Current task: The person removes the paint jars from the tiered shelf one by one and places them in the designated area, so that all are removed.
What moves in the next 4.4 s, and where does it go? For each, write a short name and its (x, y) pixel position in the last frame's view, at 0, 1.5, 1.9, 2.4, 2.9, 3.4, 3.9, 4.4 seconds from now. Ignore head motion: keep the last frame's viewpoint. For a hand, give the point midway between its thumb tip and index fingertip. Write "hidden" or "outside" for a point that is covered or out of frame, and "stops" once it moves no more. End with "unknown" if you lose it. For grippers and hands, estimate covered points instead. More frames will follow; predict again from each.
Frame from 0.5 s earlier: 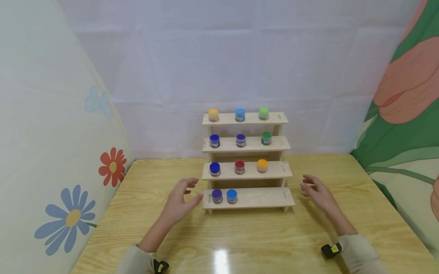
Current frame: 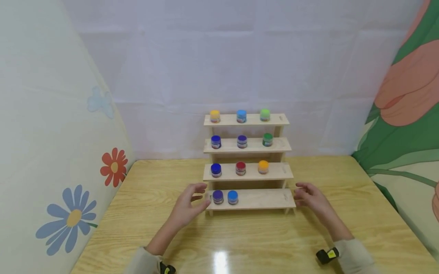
purple paint jar: (218, 197) (218, 197) (212, 197) (197, 193) (194, 186) (194, 181) stops
left hand: (195, 192) (206, 195) (200, 194) (185, 191) (182, 185) (183, 180) (183, 176) (180, 172)

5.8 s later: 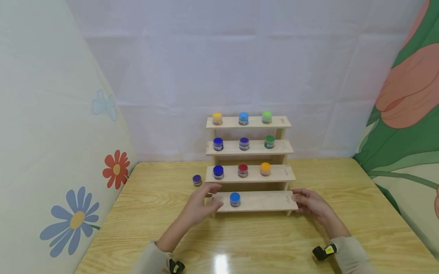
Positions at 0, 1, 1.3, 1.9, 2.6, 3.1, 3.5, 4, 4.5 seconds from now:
light blue paint jar: (235, 199) (235, 199) (235, 199) (235, 200) (221, 201) (205, 200) (194, 194) (185, 186) (186, 182)
left hand: (208, 193) (222, 196) (223, 196) (223, 197) (210, 199) (194, 197) (183, 191) (175, 183) (175, 179)

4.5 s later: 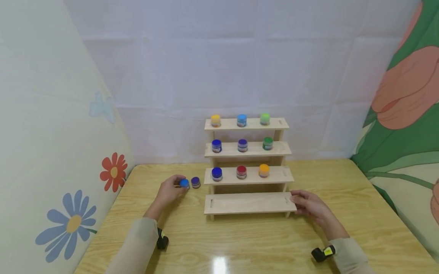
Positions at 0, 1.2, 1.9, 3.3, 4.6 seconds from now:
dark blue paint jar: (217, 174) (217, 174) (217, 174) (215, 174) (182, 175)
left hand: (173, 182) (178, 176) (192, 175) (204, 172) (170, 172)

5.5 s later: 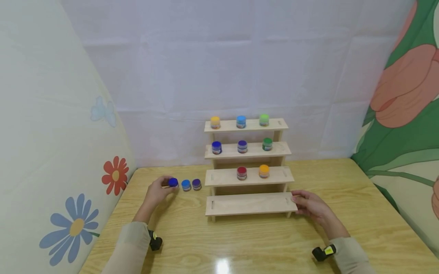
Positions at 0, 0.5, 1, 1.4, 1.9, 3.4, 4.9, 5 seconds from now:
red paint jar: (241, 174) (241, 174) (241, 174) (241, 174) (241, 174) (241, 172) (226, 177) (223, 178)
left hand: (162, 182) (162, 184) (161, 181) (172, 172) (197, 167) (229, 171) (216, 177) (213, 178)

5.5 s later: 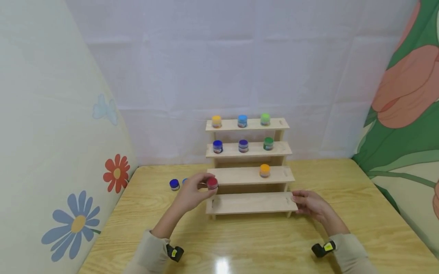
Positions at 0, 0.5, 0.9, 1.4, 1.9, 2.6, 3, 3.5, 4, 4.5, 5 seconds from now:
red paint jar: (212, 184) (199, 187) (195, 190) (196, 195) stops
left hand: (202, 182) (190, 186) (186, 190) (186, 194) (186, 196) (185, 182) (197, 173) (218, 169) (233, 167) (245, 166) (253, 167)

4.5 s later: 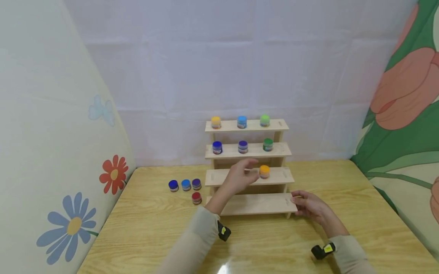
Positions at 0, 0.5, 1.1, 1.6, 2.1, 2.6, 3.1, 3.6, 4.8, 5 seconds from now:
orange paint jar: (264, 171) (264, 171) (265, 172) (256, 173) (242, 175) (223, 174) (203, 173) (190, 179) (183, 194) (184, 196)
left hand: (244, 167) (252, 168) (252, 169) (245, 171) (231, 173) (211, 173) (192, 171) (179, 176) (173, 192) (173, 194)

